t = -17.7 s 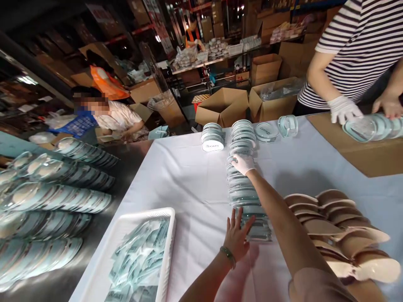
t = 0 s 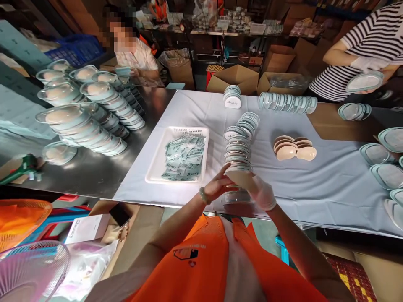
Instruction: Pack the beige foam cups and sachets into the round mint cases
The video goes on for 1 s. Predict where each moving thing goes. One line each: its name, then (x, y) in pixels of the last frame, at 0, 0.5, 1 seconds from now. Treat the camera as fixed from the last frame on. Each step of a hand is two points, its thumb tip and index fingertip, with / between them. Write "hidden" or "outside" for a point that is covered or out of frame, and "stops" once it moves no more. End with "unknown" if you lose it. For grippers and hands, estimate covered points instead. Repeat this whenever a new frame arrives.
beige foam cup pair: (242, 180) (242, 199) hidden
left hand: (235, 180)/(232, 166) (234, 207)/(230, 185) (238, 208)/(234, 186)
right hand: (246, 184)/(244, 173) (248, 199)/(247, 200) (251, 183)/(250, 187)

